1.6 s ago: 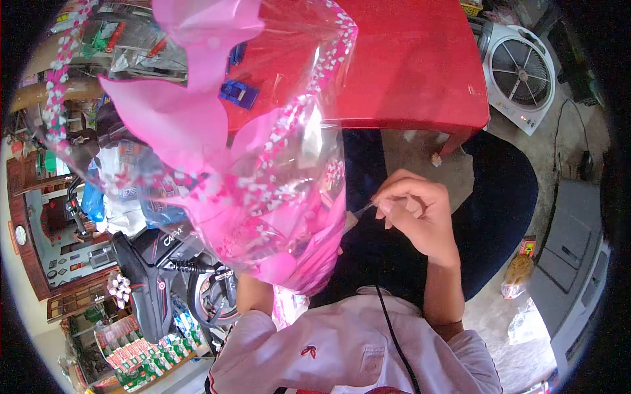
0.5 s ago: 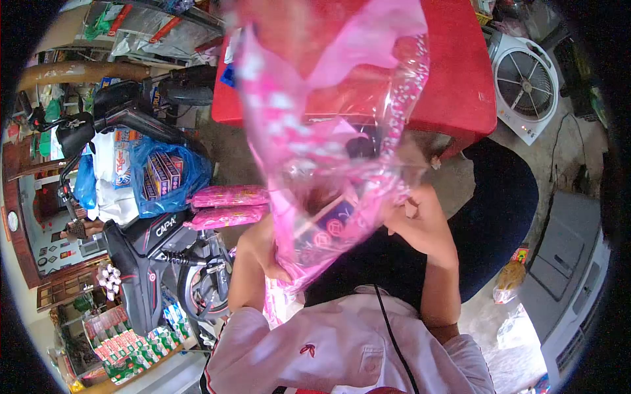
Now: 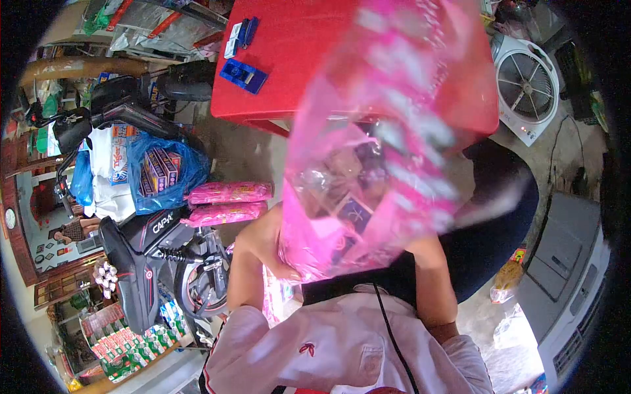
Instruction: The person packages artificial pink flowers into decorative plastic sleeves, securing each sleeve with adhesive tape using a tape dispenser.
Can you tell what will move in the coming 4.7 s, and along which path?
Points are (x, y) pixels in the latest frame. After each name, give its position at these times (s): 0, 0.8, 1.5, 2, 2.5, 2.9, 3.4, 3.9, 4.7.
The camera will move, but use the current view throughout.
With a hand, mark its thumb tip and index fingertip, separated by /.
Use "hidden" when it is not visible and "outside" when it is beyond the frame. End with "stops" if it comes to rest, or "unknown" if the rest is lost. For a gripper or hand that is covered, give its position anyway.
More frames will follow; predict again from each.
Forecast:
pink flower bundle in plastic sleeve: (350, 182) (240, 156) (202, 79) (191, 79) (175, 70) (192, 69) (222, 63) (236, 61) (236, 59)
left hand: (291, 282)/(320, 226) (259, 240)/(269, 187) (184, 103)/(205, 82) (164, 115)/(201, 81) (142, 118)/(195, 64) (157, 116)/(206, 70) (192, 92)/(223, 64) (209, 81)/(235, 63) (209, 80)/(236, 64)
right hand: (367, 210)/(363, 206) (293, 145)/(293, 148) (248, 85)/(253, 84) (243, 73)/(243, 57) (226, 76)/(221, 80) (235, 82)/(236, 88) (248, 80)/(255, 80) (250, 84)/(258, 88) (249, 84)/(258, 88)

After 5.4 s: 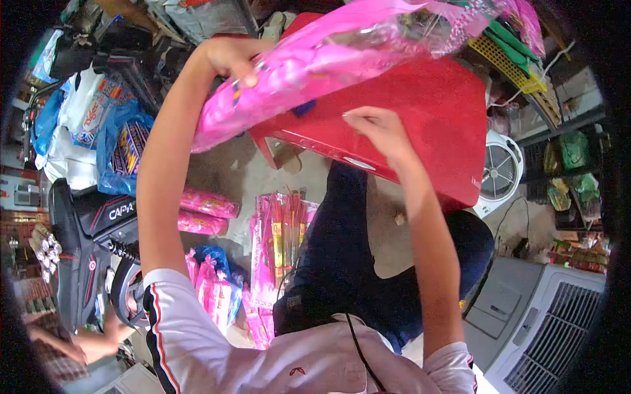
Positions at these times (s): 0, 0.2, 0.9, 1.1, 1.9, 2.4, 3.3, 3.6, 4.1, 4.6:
pink flower bundle in plastic sleeve: (315, 64) (357, 93) (318, 174) (320, 174) (315, 189) (325, 194) (284, 189) (346, 206) (379, 265) (396, 271)
roll of clear tape: hidden hidden hidden hidden hidden (362, 244) (368, 243) (410, 262) hidden hidden
left hand: (250, 90)/(297, 71) (236, 138)/(301, 109) (302, 246)/(335, 210) (313, 250)/(341, 216) (326, 248)/(347, 225) (333, 248)/(351, 229) (333, 240)/(348, 251) (362, 264)/(391, 263) (365, 281)/(391, 255) (372, 290)/(404, 249)
right hand: (351, 116)/(347, 117) (414, 128)/(411, 125) (481, 162)/(491, 152) (478, 164)/(491, 158) (486, 166)/(487, 160) (481, 164)/(483, 165) (446, 250)/(422, 244) (420, 277)/(419, 258) (420, 269)/(422, 250) (431, 257)/(432, 251)

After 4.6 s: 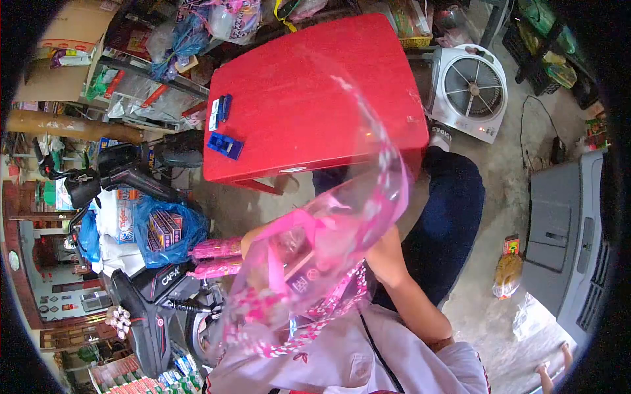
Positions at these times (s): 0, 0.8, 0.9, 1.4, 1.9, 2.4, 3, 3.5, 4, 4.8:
pink flower bundle in plastic sleeve: (311, 256) (345, 216) (342, 207) (339, 195) (341, 210) (336, 208) (337, 211) (325, 214) (321, 217) (331, 211)
roll of clear tape: hidden hidden hidden (363, 233) (357, 246) (352, 257) (342, 248) (356, 242) (359, 239) (319, 240)
left hand: (286, 277)/(315, 233) (315, 271)/(333, 218) (321, 263)/(331, 214) (341, 226)/(332, 195) (345, 233)/(350, 199) (329, 224)/(345, 199) (343, 233)/(348, 207) (332, 231)/(335, 202) (335, 235)/(337, 206) (321, 229)/(328, 202)
right hand: (346, 232)/(347, 225) (360, 217)/(356, 208) (372, 209)/(369, 205) (383, 240)/(384, 232) (369, 267)/(371, 260) (367, 259)/(368, 257) (359, 253)/(358, 247) (336, 240)/(332, 234) (327, 228)/(325, 223) (332, 242)/(332, 233)

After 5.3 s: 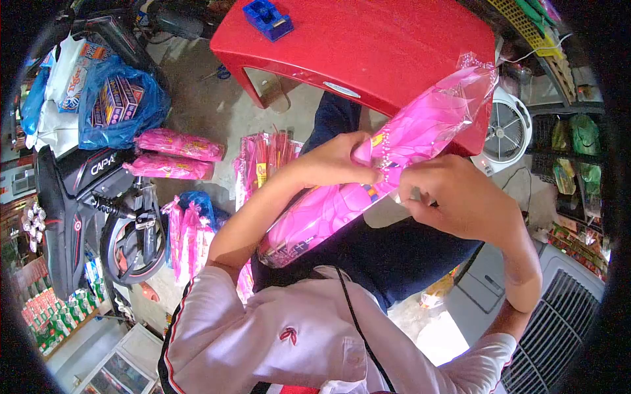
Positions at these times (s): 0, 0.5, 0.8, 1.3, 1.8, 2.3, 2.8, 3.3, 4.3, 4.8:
pink flower bundle in plastic sleeve: (385, 165) (383, 164) (382, 164) (380, 168) (380, 171) (388, 167) (401, 169) (402, 169) (403, 168) (391, 158)
roll of clear tape: (396, 197) (400, 204) (400, 204) (403, 209) (404, 216) (403, 205) (423, 198) (421, 196) (418, 195) (406, 199)
left hand: (378, 179)/(378, 156) (375, 183)/(381, 155) (377, 183)/(382, 155) (384, 190)/(389, 161) (389, 196)/(391, 170) (385, 186)/(386, 155) (395, 194)/(392, 158) (396, 194)/(394, 155) (399, 187)/(397, 153) (390, 172)/(384, 149)
right hand: (415, 203)/(413, 197) (409, 196)/(406, 188) (404, 194)/(401, 187) (403, 185)/(406, 175) (403, 182)/(403, 174) (418, 199)/(440, 174) (399, 191)/(415, 159) (400, 188)/(410, 163) (400, 190)/(413, 159) (399, 205)/(411, 200)

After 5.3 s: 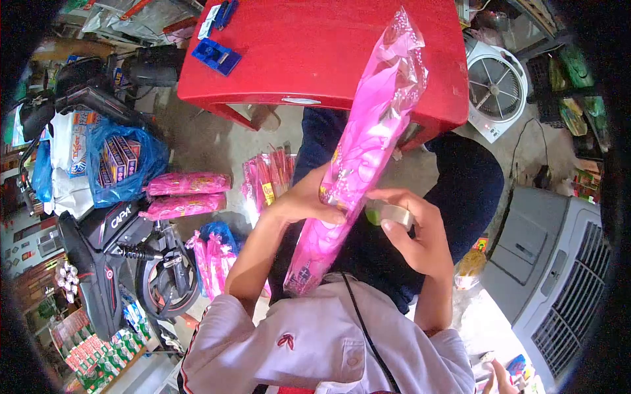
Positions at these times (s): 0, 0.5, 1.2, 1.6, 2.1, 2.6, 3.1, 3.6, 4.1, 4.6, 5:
pink flower bundle in plastic sleeve: (360, 163) (362, 164) (365, 162) (365, 162) (370, 161) (373, 162) (376, 161) (372, 160) (379, 157) (384, 160) (390, 163)
roll of clear tape: (395, 216) (406, 218) (409, 216) (413, 220) (411, 223) (413, 218) (413, 213) (417, 214) (408, 213) (413, 212) (419, 208)
left hand: (343, 223)/(360, 162) (351, 223)/(357, 157) (349, 217)/(364, 155) (355, 214)/(361, 159) (349, 212)/(366, 164) (343, 210)/(374, 161) (339, 208)/(370, 165) (316, 208)/(352, 171) (318, 213)/(356, 176) (320, 212)/(357, 176) (327, 219)/(370, 190)
right hand: (384, 223)/(390, 220) (387, 212)/(392, 204) (385, 215)/(397, 208) (388, 218)/(400, 211) (386, 222)/(408, 218) (388, 215)/(403, 212) (388, 208)/(400, 202) (391, 215)/(399, 206) (398, 219)/(398, 219) (398, 220)/(404, 225) (396, 219)/(399, 211)

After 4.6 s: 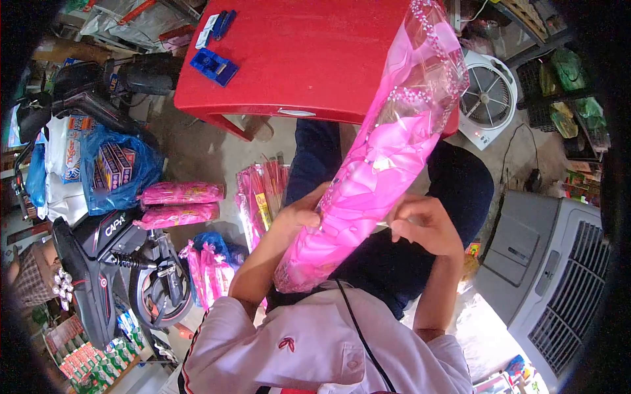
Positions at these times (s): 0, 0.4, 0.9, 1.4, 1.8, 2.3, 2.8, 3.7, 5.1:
pink flower bundle in plastic sleeve: (378, 169) (383, 172) (396, 176) (383, 155) (394, 156) (384, 152) (387, 164) (365, 151) (375, 144)
roll of clear tape: (406, 219) (412, 215) (424, 223) (408, 204) (416, 211) (422, 216) (423, 220) (421, 218) (419, 201)
left hand: (318, 221)/(352, 186) (324, 227)/(364, 198) (338, 227)/(365, 197) (379, 204)/(345, 143) (382, 201)/(365, 146) (369, 193)/(352, 134) (359, 196)/(357, 147) (305, 175)/(340, 158) (339, 165)/(348, 154)
right hand: (392, 227)/(398, 232) (391, 226)/(393, 218) (403, 239)/(404, 236) (386, 201)/(389, 208) (397, 213)/(402, 211) (401, 223)/(405, 219) (406, 231)/(403, 223) (405, 223)/(402, 222) (402, 202)/(398, 204)

